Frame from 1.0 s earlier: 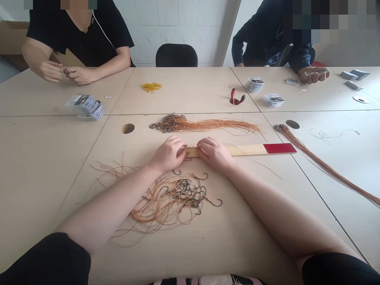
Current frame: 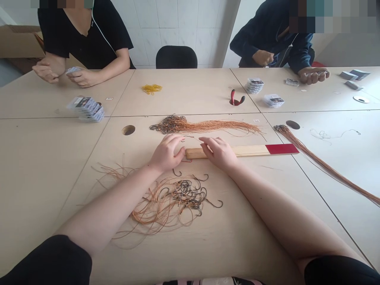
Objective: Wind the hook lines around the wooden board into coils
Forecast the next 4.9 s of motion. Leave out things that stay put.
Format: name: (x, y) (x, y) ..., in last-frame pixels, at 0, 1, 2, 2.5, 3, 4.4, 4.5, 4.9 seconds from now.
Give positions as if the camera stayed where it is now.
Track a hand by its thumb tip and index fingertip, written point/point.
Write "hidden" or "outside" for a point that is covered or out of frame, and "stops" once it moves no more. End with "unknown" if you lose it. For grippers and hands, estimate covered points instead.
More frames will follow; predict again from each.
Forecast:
fishing hook with orange line: (229, 146) (211, 130) hidden hidden hidden hidden hidden hidden
left hand: (185, 149)/(187, 140) (172, 140)/(171, 132) (183, 150)/(187, 140) (185, 152)/(189, 149) (185, 152)/(188, 150) (184, 152)/(189, 150) (184, 152)/(189, 149) (181, 149)/(185, 145)
right hand: (205, 145)/(199, 140) (249, 126)/(245, 123) (211, 141)/(203, 135) (185, 178)/(180, 174) (186, 177)/(182, 177) (189, 171)/(183, 171) (189, 174)/(183, 173) (191, 175)/(184, 175)

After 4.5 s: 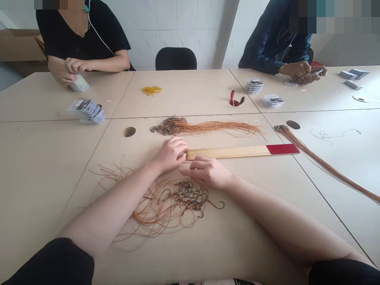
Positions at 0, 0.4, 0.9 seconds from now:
left hand: (185, 154)/(190, 150) (182, 150)/(186, 147) (177, 152)/(177, 150)
right hand: (190, 175)/(184, 175) (193, 176)/(185, 176) (195, 167)/(184, 163)

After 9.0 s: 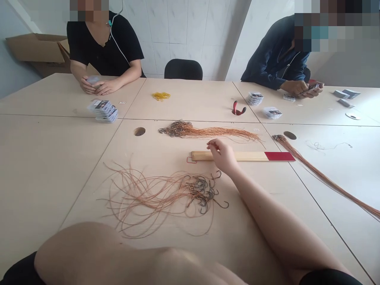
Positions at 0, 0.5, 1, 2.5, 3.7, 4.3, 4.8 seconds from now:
right hand: (211, 145)/(207, 145) (201, 152)/(197, 153) (200, 154)/(197, 157) (203, 151)/(200, 152) (203, 152)/(197, 153) stops

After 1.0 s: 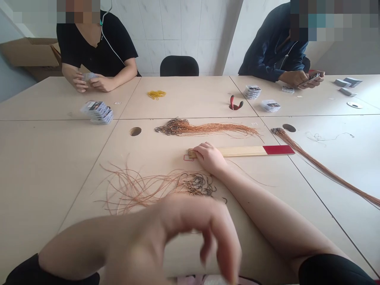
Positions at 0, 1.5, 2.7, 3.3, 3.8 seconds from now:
left hand: outside/(231, 282) (192, 159)/(193, 148) (192, 156)/(197, 151) (190, 154)/(194, 152) (189, 152)/(195, 151)

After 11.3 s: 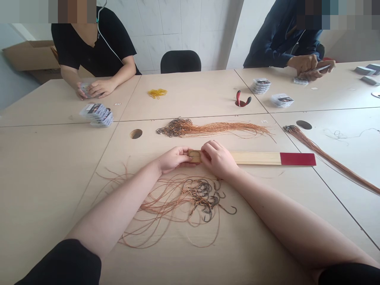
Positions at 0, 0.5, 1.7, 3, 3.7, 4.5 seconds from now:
wooden board with red end: (251, 158) (250, 158) (250, 156) (250, 151) (246, 149) (245, 149)
left hand: (196, 160)/(200, 156) (195, 160)/(199, 155) (193, 157)/(199, 153) (187, 152)/(195, 146) (181, 155)/(195, 148) (181, 155)/(197, 148)
right hand: (203, 152)/(202, 155) (203, 153)/(202, 155) (203, 152)/(202, 153) (203, 153)/(198, 152) stops

